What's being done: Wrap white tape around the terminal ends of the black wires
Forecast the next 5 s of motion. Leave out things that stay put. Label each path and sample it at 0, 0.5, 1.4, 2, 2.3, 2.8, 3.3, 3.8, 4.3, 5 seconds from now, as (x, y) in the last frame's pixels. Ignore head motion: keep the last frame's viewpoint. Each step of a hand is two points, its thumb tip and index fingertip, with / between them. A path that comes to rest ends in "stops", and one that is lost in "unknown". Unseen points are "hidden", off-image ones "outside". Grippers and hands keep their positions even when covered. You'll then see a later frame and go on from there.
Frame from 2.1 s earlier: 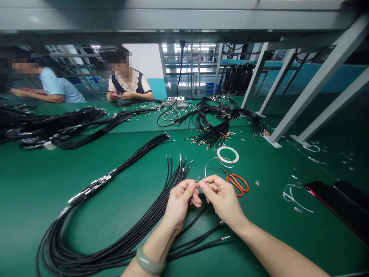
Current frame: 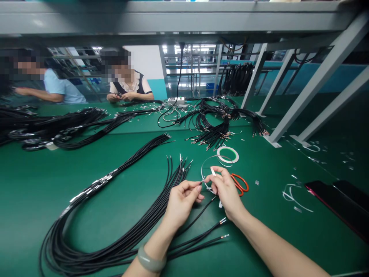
white tape strip: (214, 175) (212, 176) (213, 168) (201, 186) (199, 189) (202, 202) (201, 201) (196, 196) (199, 199) (196, 200)
black wire with metal terminal: (201, 183) (199, 183) (207, 196) (192, 189) (190, 189) (190, 187) (188, 189) (189, 188) (190, 187) (187, 188)
left hand: (204, 187)/(203, 184) (203, 186)/(202, 186) (209, 197)/(209, 199) (200, 189)/(200, 182) (196, 184)/(196, 183) (191, 185)/(197, 184) stops
right hand: (211, 174)/(213, 169) (203, 179)/(209, 168) (214, 169)/(211, 164) (203, 186)/(197, 175) (199, 189)/(194, 174) (196, 185)/(190, 177) (196, 187)/(196, 177) (196, 188)/(195, 178) (195, 189)/(194, 181) (196, 189)/(192, 181)

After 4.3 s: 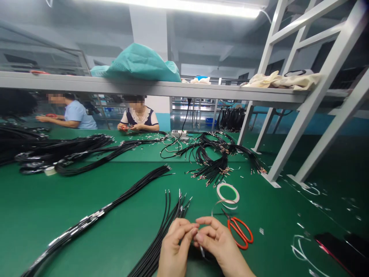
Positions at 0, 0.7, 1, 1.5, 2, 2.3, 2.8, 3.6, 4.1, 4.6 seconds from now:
white tape strip: (202, 250) (199, 252) (203, 250) (209, 257) (212, 269) (214, 261) (215, 253) (217, 218) (214, 226) (214, 223)
black wire with metal terminal: hidden hidden hidden hidden hidden hidden hidden (191, 220) (201, 230) (201, 230)
left hand: (195, 230)/(200, 229) (193, 229)/(199, 230) (193, 228)/(198, 228) (192, 228)/(196, 229) (196, 233)/(201, 234) (196, 232)/(200, 227) (176, 232)/(177, 233) (189, 227)/(192, 225) (200, 237)/(200, 242) (200, 236)/(200, 242)
right hand: (198, 236)/(197, 225) (199, 236)/(195, 225) (201, 233)/(197, 223) (207, 225)/(199, 219) (202, 236)/(193, 220) (202, 230)/(199, 233) (210, 216)/(209, 218) (211, 212)/(215, 207) (210, 216)/(212, 207) (203, 228)/(209, 209)

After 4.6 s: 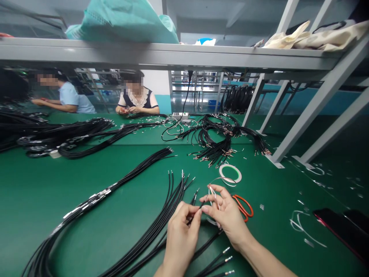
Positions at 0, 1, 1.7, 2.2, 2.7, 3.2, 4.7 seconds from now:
white tape strip: (214, 200) (214, 197) (218, 198) (217, 195) (215, 196) (215, 196) (214, 207)
black wire with metal terminal: (202, 205) (201, 208) (202, 199) (206, 205) (207, 209) (205, 206) (210, 208)
left hand: (201, 211)/(201, 216) (198, 210)/(203, 213) (197, 211)/(202, 194) (205, 212)/(209, 200) (205, 214)/(209, 213) (203, 214)/(203, 202) (205, 216)/(211, 206)
right hand: (204, 204)/(210, 187) (206, 203)/(210, 185) (226, 188)/(223, 191) (218, 198)/(218, 200) (211, 203)/(216, 196) (214, 205)/(215, 210) (212, 207)/(217, 215)

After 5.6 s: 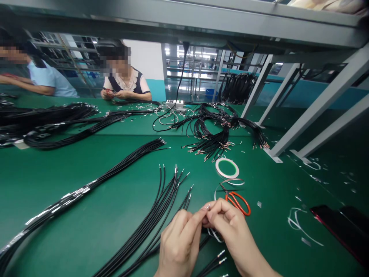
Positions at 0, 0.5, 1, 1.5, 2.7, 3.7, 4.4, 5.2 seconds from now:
white tape strip: (210, 215) (211, 221) (211, 223) (209, 221) (211, 222) (214, 219) stops
black wire with metal terminal: (206, 211) (201, 209) (199, 209) (199, 210) (203, 208) (199, 206) (200, 210) (202, 209)
left hand: (198, 223)/(207, 209) (199, 217)/(203, 206) (201, 210)/(202, 209) (199, 213)/(203, 208) (197, 218)/(205, 208) (199, 208)/(201, 205) (197, 215)/(202, 211) (197, 219)/(205, 209)
right hand: (207, 212)/(213, 222) (205, 209)/(205, 218) (202, 210)/(203, 218) (203, 212)/(205, 221) (205, 209)/(208, 218) (202, 211)/(202, 218) (202, 214)/(203, 221) (205, 210)/(206, 219)

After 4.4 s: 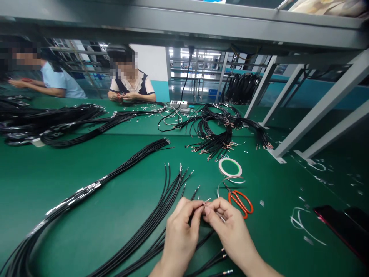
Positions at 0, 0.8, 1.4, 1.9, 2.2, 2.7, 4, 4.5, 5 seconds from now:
white tape strip: (219, 215) (218, 215) (218, 213) (219, 215) (219, 214) (220, 212) (220, 211) (218, 208) (219, 197)
left hand: (201, 210)/(206, 206) (202, 213)/(209, 204) (205, 207)/(206, 205) (204, 201)/(203, 205) (203, 203)/(204, 201) (203, 204)/(202, 206) (201, 203)/(204, 216) stops

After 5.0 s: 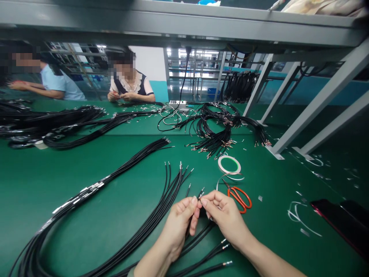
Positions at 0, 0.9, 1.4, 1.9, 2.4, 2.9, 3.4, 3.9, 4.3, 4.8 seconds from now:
white tape strip: (217, 192) (215, 195) (215, 194) (217, 194) (216, 190) (212, 192) (205, 206) (212, 208) (219, 203) (215, 224)
black wire with metal terminal: (199, 199) (204, 201) (204, 200) (202, 203) (205, 202) (201, 207) hidden hidden hidden hidden
left hand: (200, 196)/(202, 209) (203, 207)/(206, 206) (202, 207)/(206, 208) (203, 202)/(201, 204) (205, 206)/(206, 208) (202, 223)/(207, 228) (180, 205)/(183, 201) (199, 204)/(202, 206) (197, 201)/(202, 205) (183, 207)/(185, 210)
right hand: (203, 199)/(202, 206) (216, 187)/(214, 186) (208, 192)/(210, 187) (206, 200)/(212, 182) (217, 186)/(214, 179) (213, 190)/(208, 184) (204, 204)/(204, 205) (204, 203)/(204, 210) (203, 205)/(197, 196) (209, 194)/(206, 196)

